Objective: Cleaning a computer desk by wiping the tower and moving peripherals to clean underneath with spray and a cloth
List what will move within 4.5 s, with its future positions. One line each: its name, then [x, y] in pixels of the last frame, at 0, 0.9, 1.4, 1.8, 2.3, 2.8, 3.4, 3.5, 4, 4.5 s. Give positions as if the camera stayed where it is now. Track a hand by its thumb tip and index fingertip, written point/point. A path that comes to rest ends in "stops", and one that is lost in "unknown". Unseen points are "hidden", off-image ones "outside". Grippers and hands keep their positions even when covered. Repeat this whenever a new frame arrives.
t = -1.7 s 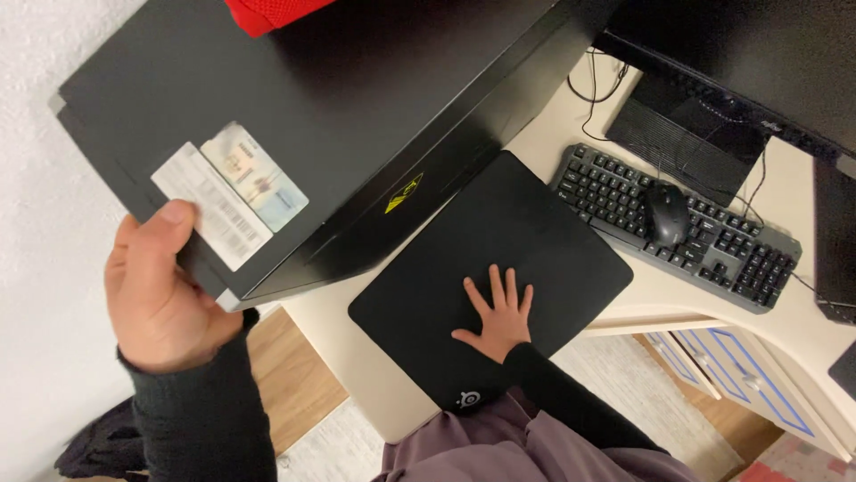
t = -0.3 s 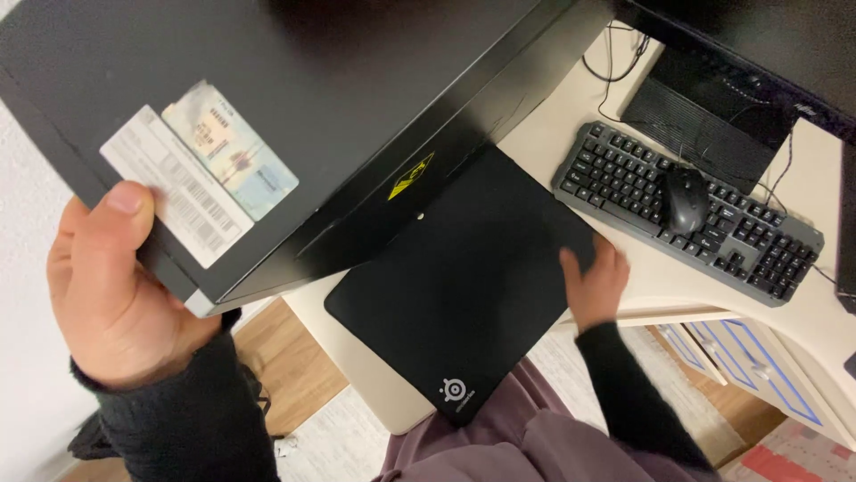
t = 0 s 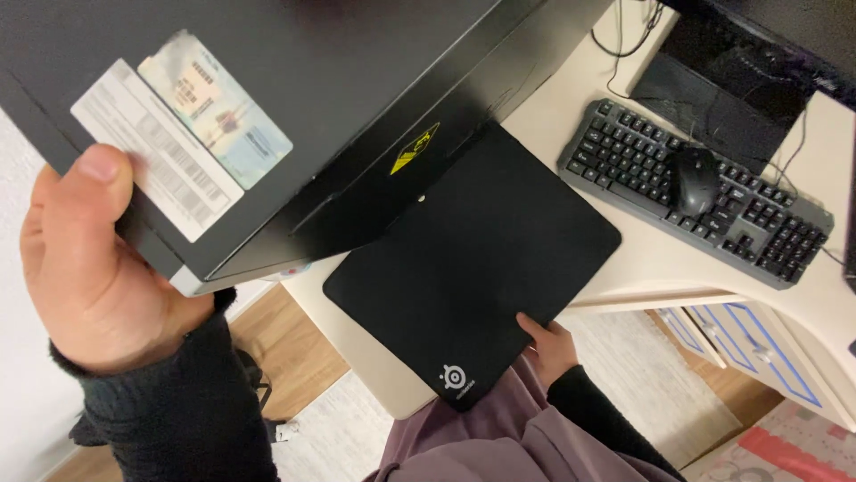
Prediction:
black computer tower with yellow sticker: [301, 120] [304, 109] [292, 105] [340, 74] [296, 95] stops
large black mouse pad with white logo: [471, 265] [465, 252] [457, 257] [450, 259] [471, 265] stops
rounded black mouse: [695, 179] [695, 179] [695, 179] [695, 179] [695, 179] [598, 241] [558, 223] [547, 237] stops
gray and black keyboard: [693, 194] [693, 194] [693, 194] [693, 194] [693, 194] [693, 194] [693, 194] [693, 194] [680, 225] [668, 234]
black widescreen monitor: [776, 40] [776, 40] [776, 40] [776, 40] [776, 40] [776, 40] [776, 40] [776, 40] [776, 40] outside
left hand: [101, 165]/[128, 166] [132, 181]/[150, 224] [106, 198]/[147, 186] [115, 189]/[163, 290] [157, 306]/[232, 352] [531, 270]/[522, 271] [511, 261]/[506, 251] [534, 243]/[531, 233] [616, 121]/[604, 111] [612, 97]/[601, 86]
right hand: [521, 313]/[521, 313] [491, 292]/[494, 286] [510, 316]/[523, 343] [488, 300]/[514, 298] [566, 260]/[584, 256] [557, 238]/[592, 200] [513, 253]/[549, 198] [560, 247]/[596, 207] [755, 223]/[773, 211] [748, 143]/[753, 140]

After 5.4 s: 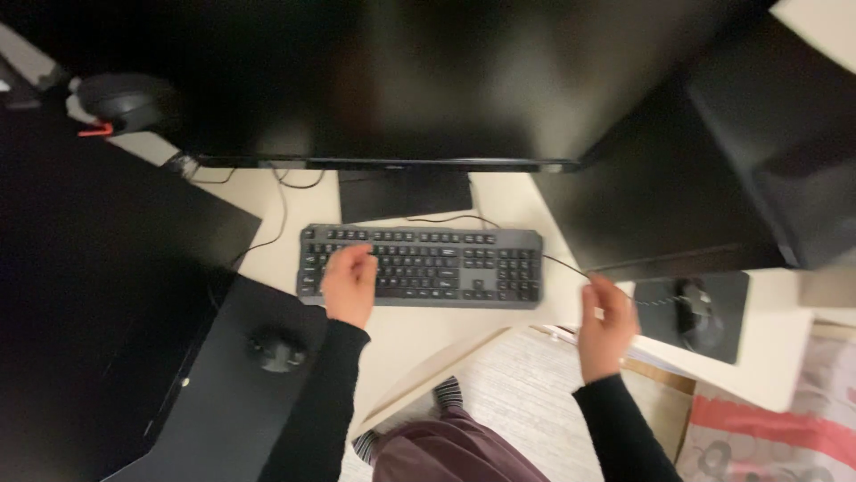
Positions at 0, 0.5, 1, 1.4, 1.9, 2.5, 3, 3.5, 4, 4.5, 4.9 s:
gray and black keyboard: [420, 266] [420, 266] [420, 266] [420, 266] [420, 266] [420, 266] [420, 266] [436, 260] [441, 266] stops
plain black computer case: [695, 181] [660, 187] [686, 147] [677, 152] [700, 166] stops
small black mouse pad: [689, 315] [689, 315] [689, 315] [689, 315] [689, 315] [646, 289] [643, 254] [643, 254] [643, 254] [652, 248] [664, 251]
angular gaming mouse with braided cable: [697, 315] [697, 315] [697, 315] [697, 315] [701, 321] [648, 296] [660, 267] [660, 267] [660, 267] [670, 256] [679, 265]
left hand: [370, 256]/[367, 246] [497, 312]/[499, 296] [485, 333]/[486, 321] [553, 347]/[554, 340] [585, 223]/[588, 209] [591, 281]/[571, 249] [347, 297]/[340, 290] [331, 275]/[319, 279] [326, 301]/[310, 295] [338, 398]/[332, 383] [352, 399]/[339, 379]
right hand: [584, 286]/[597, 280] [646, 265]/[721, 242] [773, 188]/[815, 168] [790, 180]/[841, 153] [665, 332]/[703, 320] [616, 311]/[662, 288] [560, 301]/[566, 295] [549, 230]/[551, 226] [577, 249]/[585, 237] [661, 253]/[688, 240] [649, 276]/[713, 255]

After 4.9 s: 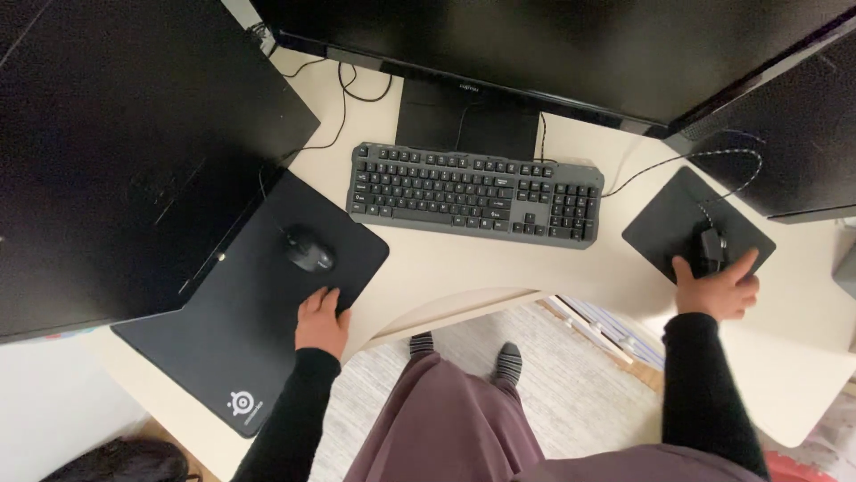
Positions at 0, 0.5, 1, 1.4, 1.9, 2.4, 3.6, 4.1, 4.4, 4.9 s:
gray and black keyboard: [475, 195] [475, 195] [475, 195] [451, 203] [454, 200] [447, 197] [469, 213] [428, 234] stops
small black mouse pad: [697, 233] [678, 243] stops
angular gaming mouse with braided cable: [709, 250] [690, 262] stops
left hand: [345, 310]/[337, 288] [446, 146]/[442, 132] [514, 183]/[511, 169] [465, 200]/[466, 147] [479, 203]/[469, 164] [468, 205]/[463, 171] [367, 227]/[352, 209] [379, 375]/[379, 355] [364, 379]/[357, 360] [152, 325]/[147, 323]
right hand: [671, 260]/[746, 251] [533, 136]/[549, 133] [528, 151]/[536, 146] [537, 144]/[545, 150] [557, 162]/[565, 166] [571, 188]/[568, 182] [585, 239]/[606, 233] [531, 311]/[540, 296] [476, 329]/[482, 326] [424, 329]/[428, 319]

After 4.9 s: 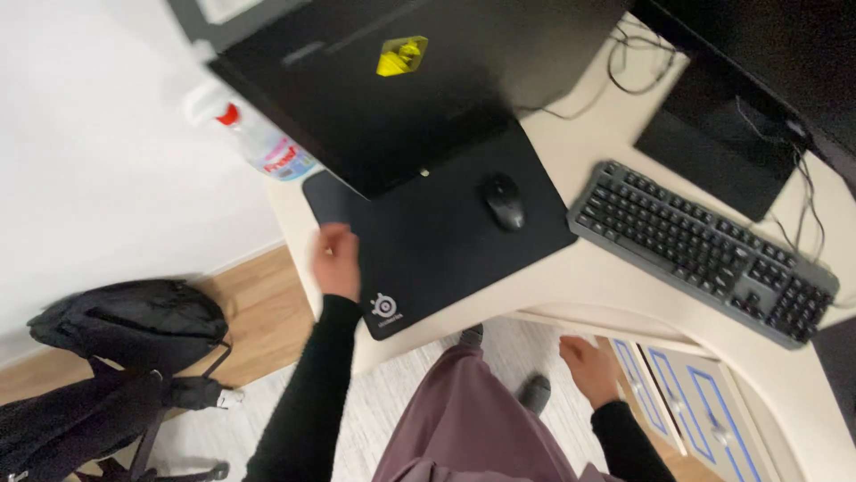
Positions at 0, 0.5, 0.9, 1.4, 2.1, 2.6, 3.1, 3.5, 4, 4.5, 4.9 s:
spray bottle with white and red trigger: [261, 138] [275, 154] [327, 248] [326, 275] stops
left hand: [352, 239]/[351, 235] [280, 143]/[247, 137] [332, 222]/[301, 217] [287, 263]/[250, 214] outside outside unknown
right hand: [558, 350]/[559, 341] [565, 359]/[559, 349] [601, 455]/[596, 442] [642, 443]/[643, 428] outside outside unknown

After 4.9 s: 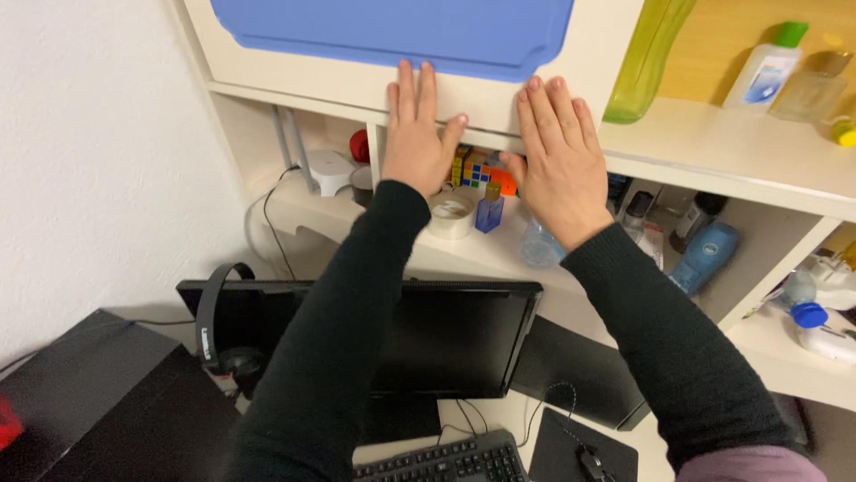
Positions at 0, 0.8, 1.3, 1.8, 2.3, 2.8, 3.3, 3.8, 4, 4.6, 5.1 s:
gray and black keyboard: [441, 465] [441, 465] [391, 428] [384, 444] stops
left hand: [461, 116]/[424, 67] [302, 390]/[262, 355] outside outside outside outside outside outside outside outside outside
right hand: [503, 157]/[521, 93] [430, 332]/[425, 300] [479, 416]/[489, 401] [475, 459]/[482, 433] outside outside outside outside outside outside [623, 442]/[625, 424]

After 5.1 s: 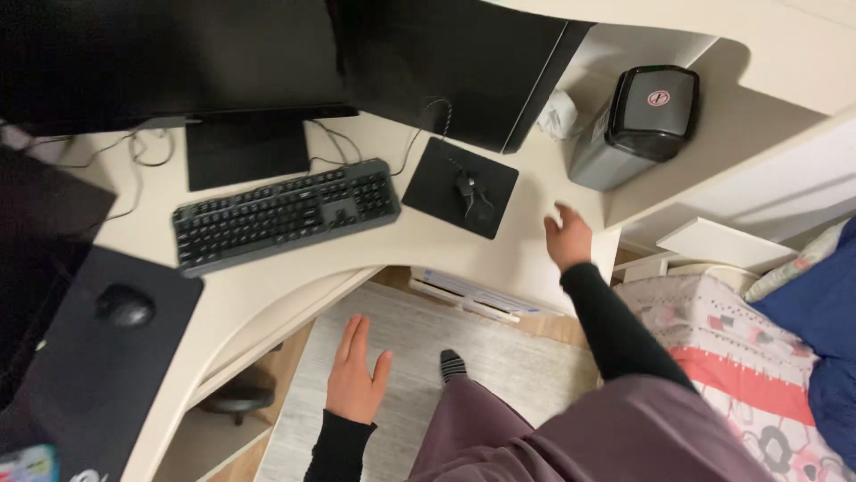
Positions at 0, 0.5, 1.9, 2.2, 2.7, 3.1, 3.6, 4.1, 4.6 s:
spray bottle with white and red trigger: [27, 466] [27, 466] [27, 466] [27, 466] [83, 428] outside outside [355, 347] [486, 307]
white cleaning cloth: [558, 115] [556, 119] outside outside [246, 307] [239, 426] [312, 259] [481, 245] [610, 249]
left hand: [387, 352]/[365, 320] [384, 335]/[364, 312] outside outside [81, 425]/[18, 408] outside outside/[119, 474] [374, 343]/[357, 315] [518, 311]/[504, 281]
right hand: [547, 216]/[555, 202] [541, 138]/[563, 118] outside/[176, 465] outside/[159, 474] [285, 322]/[271, 291] [253, 436]/[229, 417] [324, 268]/[311, 251] [491, 261]/[488, 241] [600, 270]/[608, 242]

